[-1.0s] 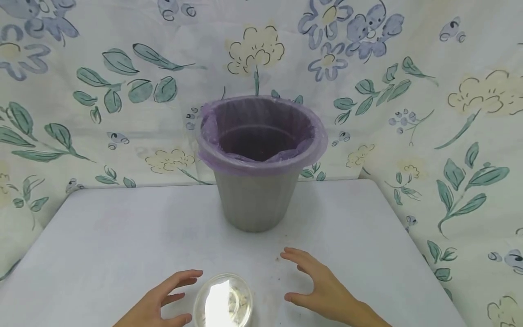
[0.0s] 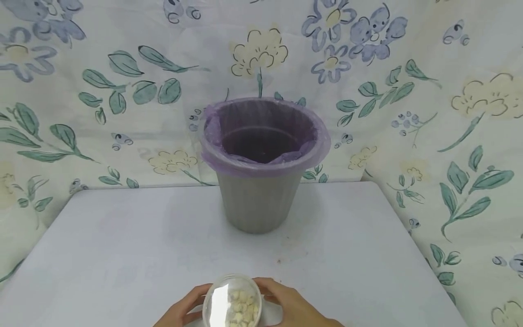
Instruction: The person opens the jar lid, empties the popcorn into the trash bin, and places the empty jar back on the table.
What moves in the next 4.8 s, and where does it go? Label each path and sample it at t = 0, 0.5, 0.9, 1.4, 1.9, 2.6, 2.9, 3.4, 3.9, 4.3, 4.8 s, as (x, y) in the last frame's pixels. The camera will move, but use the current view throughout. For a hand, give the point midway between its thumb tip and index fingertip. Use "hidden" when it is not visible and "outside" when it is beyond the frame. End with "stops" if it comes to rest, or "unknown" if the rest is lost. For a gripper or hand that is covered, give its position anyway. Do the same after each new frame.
clear plastic jar: (234, 309) (244, 301) (256, 287) (269, 268) (274, 261) (286, 259) (289, 253) (286, 250) (286, 235) (289, 245) (288, 256)
clear round jar lid: (232, 304) (243, 293) (257, 277) (270, 259) (277, 247) (291, 242) (292, 237) (290, 235) (288, 223) (293, 229) (292, 243)
yellow popcorn: (241, 309) (246, 300) (256, 285) (268, 271) (274, 266) (285, 263) (287, 257) (285, 255) (284, 236) (287, 250) (286, 262)
right hand: (237, 301) (242, 291) (250, 278) (257, 264) (262, 254) (278, 253) (276, 246) (271, 239) (274, 228) (275, 238) (276, 250)

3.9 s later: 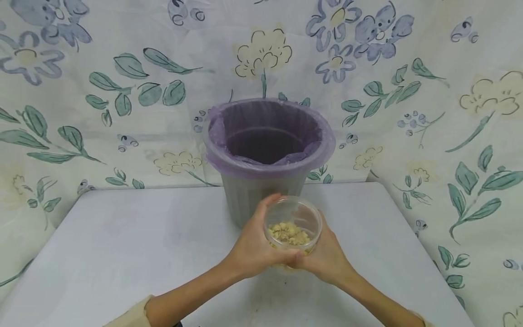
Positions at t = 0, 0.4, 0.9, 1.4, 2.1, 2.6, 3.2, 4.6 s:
clear plastic jar: (290, 236) (294, 246) (293, 258) (299, 242) (297, 255) (299, 248) (295, 253) (295, 255)
clear round jar lid: (293, 224) (298, 231) (296, 244) (302, 229) (302, 241) (303, 234) (300, 240) (299, 241)
yellow popcorn: (288, 237) (292, 252) (290, 264) (297, 245) (296, 260) (297, 252) (293, 258) (293, 260)
left hand: (278, 221) (273, 218) (278, 236) (283, 225) (279, 229) (283, 227) (278, 227) (278, 229)
right hand: (278, 229) (280, 239) (280, 251) (285, 238) (284, 248) (285, 242) (281, 248) (282, 249)

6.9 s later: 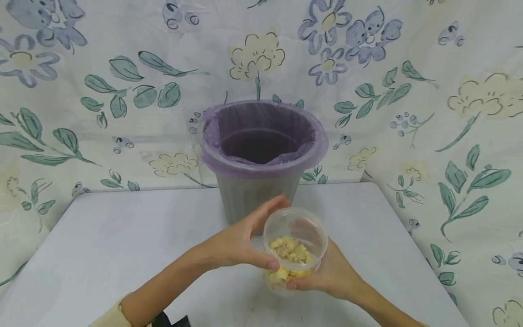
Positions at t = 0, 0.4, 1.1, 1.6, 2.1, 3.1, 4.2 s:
clear plastic jar: (292, 253) (291, 254) (291, 257) (294, 255) (294, 251) (304, 247) (318, 237)
clear round jar lid: (295, 238) (295, 240) (295, 243) (299, 241) (298, 238) (265, 226) (216, 277)
yellow popcorn: (290, 257) (289, 261) (289, 262) (293, 260) (293, 255) (297, 254) (313, 243)
left hand: (271, 226) (275, 233) (274, 232) (278, 235) (277, 232) (246, 224) (202, 266)
right hand: (277, 248) (277, 250) (277, 252) (279, 251) (279, 248) (287, 241) (302, 232)

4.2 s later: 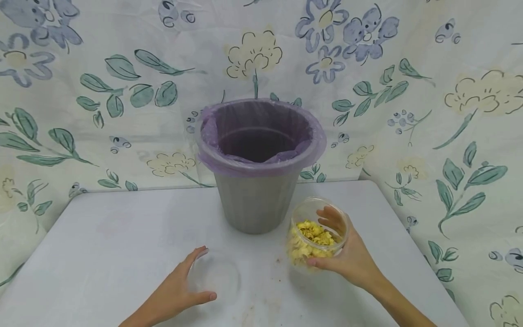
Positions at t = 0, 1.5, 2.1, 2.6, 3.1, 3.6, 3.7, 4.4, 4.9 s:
clear plastic jar: (316, 235) (346, 202) (355, 182) (361, 165) (363, 140) (346, 112) (342, 109) (323, 100) (322, 101)
clear round jar lid: (215, 276) (204, 286) stops
yellow popcorn: (311, 242) (338, 211) (346, 192) (353, 175) (358, 149) (348, 119) (344, 116) (324, 107) (321, 109)
left hand: (201, 266) (181, 208) (189, 152) (221, 126) (208, 129) (202, 129) (202, 129) unknown
right hand: (301, 230) (329, 200) (338, 180) (344, 162) (346, 137) (331, 115) (327, 112) (308, 104) (305, 102)

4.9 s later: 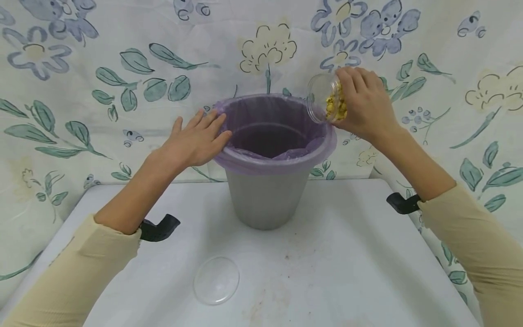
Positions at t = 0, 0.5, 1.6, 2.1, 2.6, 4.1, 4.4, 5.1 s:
clear plastic jar: (337, 97) (335, 97) (333, 96) (331, 95) (331, 94) (329, 90) (329, 90) (325, 94)
yellow popcorn: (336, 105) (330, 107) (325, 107) (323, 108) (319, 111) (320, 113) (320, 113) hidden
right hand: (319, 98) (318, 97) (316, 95) (315, 91) (314, 90) (309, 90) (308, 96) (305, 100)

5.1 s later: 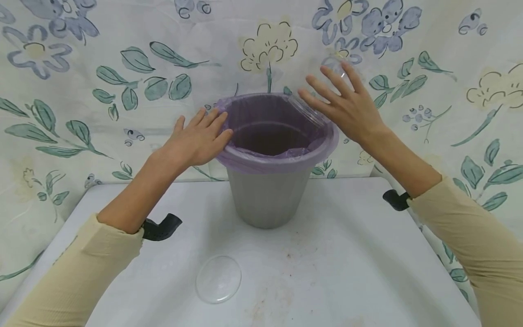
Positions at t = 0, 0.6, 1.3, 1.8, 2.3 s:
clear plastic jar: (326, 93) (345, 95) (368, 158) (368, 192) hidden
right hand: (306, 98) (328, 94) (355, 153) (356, 187) unknown

